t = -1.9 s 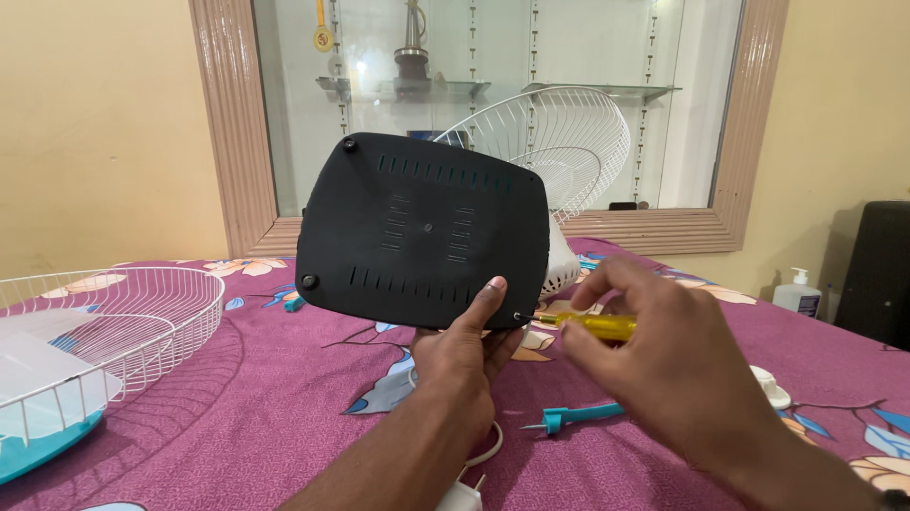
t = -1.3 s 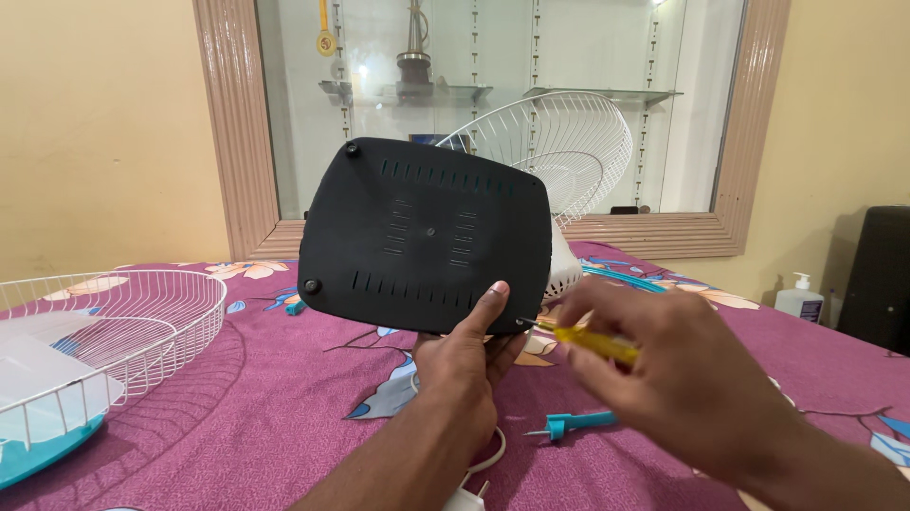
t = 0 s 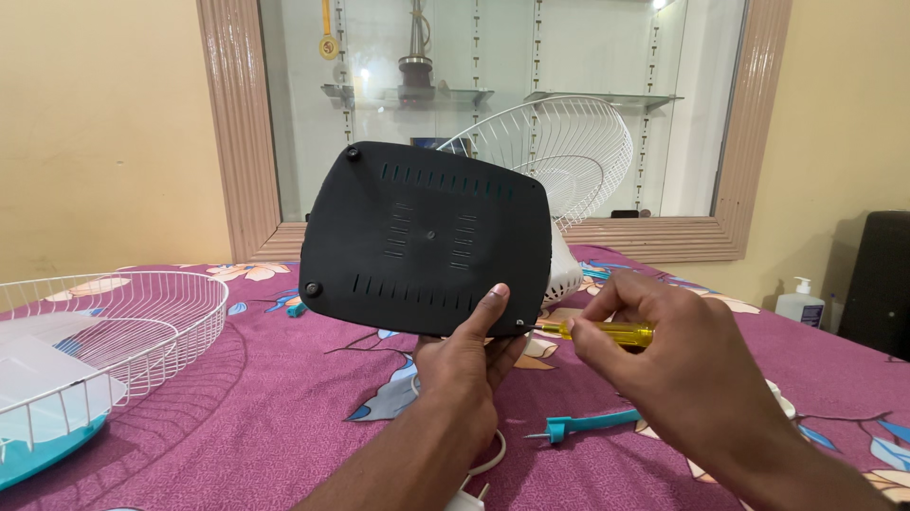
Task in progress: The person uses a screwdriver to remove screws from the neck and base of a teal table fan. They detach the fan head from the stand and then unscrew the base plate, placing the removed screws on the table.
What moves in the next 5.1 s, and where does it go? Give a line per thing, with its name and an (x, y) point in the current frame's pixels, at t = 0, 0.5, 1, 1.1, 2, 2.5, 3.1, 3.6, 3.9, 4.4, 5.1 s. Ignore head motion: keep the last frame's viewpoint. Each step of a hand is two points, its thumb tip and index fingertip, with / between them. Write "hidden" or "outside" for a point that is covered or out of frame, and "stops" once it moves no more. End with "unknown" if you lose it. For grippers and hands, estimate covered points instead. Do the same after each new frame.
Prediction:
yellow screwdriver: (594, 331) (600, 324) (586, 329) (584, 334) (604, 323) (597, 324) (589, 335) (609, 298) (596, 319) (600, 323) (590, 329)
right hand: (581, 330)/(598, 335) (588, 321)/(604, 333) (568, 345)/(573, 329) (556, 351)/(556, 331) (609, 302)/(606, 333) (598, 313)/(602, 340) (568, 354)/(567, 333) (594, 321)/(585, 297) (615, 307)/(600, 336) (605, 310)/(597, 337) (572, 337)/(563, 322)

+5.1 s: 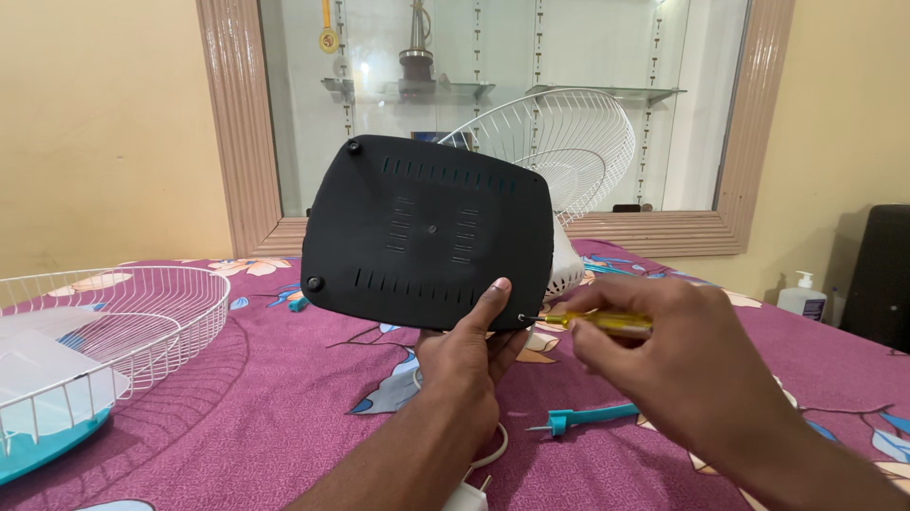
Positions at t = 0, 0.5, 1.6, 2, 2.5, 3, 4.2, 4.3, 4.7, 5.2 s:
right hand: (575, 330)/(565, 316) (596, 330)/(591, 326) (572, 326)/(571, 320) (593, 329)/(586, 319) (603, 324)/(606, 338) (603, 322)/(608, 340) (565, 346)/(561, 322) (563, 328)/(562, 314) (592, 322)/(601, 334) (588, 321)/(599, 330)

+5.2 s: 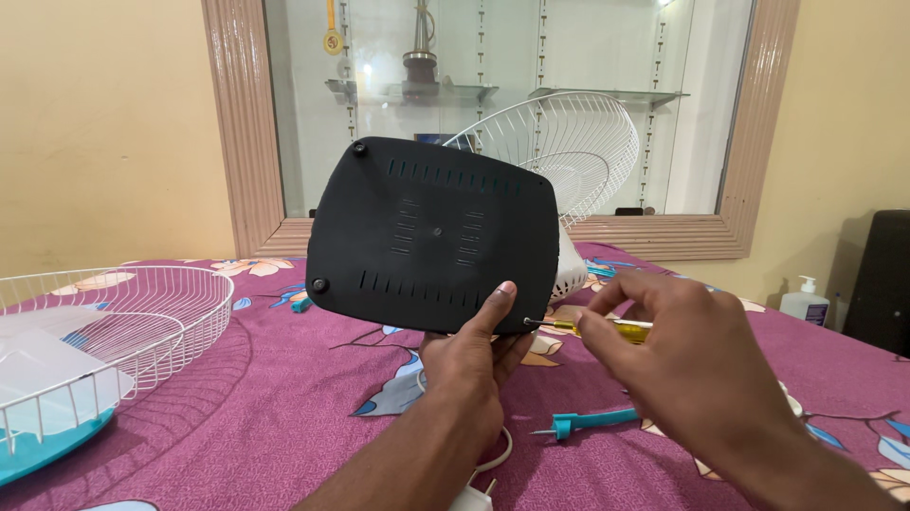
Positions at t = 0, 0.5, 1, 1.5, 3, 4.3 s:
yellow screwdriver: (591, 328) (586, 336) (620, 303) (616, 343) (690, 388) (690, 388)
right hand: (589, 322)/(600, 331) (580, 347)/(568, 334) (626, 315)/(631, 305) (617, 351)/(628, 354) (517, 311)/(534, 344) (523, 326)/(527, 308)

